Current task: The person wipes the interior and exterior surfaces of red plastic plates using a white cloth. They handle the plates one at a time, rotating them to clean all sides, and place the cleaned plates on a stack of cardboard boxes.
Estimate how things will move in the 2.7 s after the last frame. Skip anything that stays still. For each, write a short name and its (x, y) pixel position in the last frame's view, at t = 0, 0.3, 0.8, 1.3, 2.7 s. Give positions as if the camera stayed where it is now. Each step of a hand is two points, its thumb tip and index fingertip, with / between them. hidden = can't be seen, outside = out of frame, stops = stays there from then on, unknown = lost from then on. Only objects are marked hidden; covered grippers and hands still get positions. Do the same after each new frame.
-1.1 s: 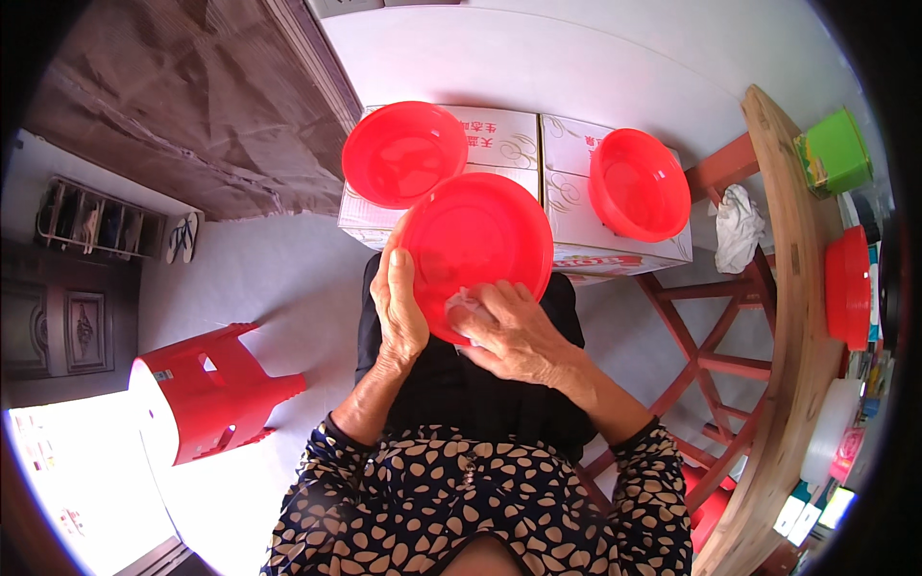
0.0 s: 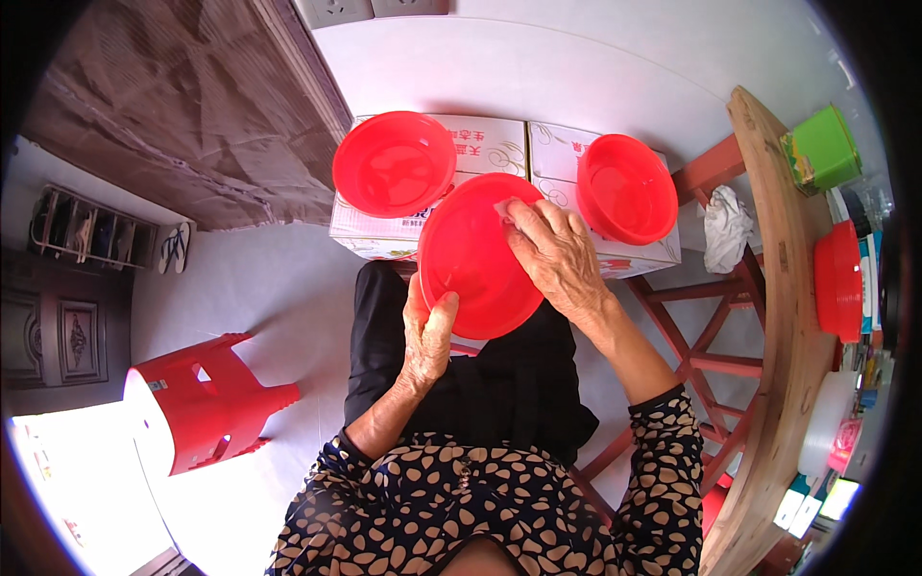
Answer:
red plastic plate: (486, 255) (490, 264) (495, 287) (495, 277) (493, 265)
small white cloth: (507, 212) (503, 290) (493, 242) (496, 302) (500, 245)
left hand: (452, 291)/(446, 258) (442, 290)/(441, 256) (452, 292)/(445, 245) (446, 288)/(436, 243) (443, 276)/(437, 239)
right hand: (524, 243)/(516, 226) (520, 313)/(515, 310) (510, 264)/(506, 255) (510, 316)/(506, 298) (511, 264)/(509, 234)

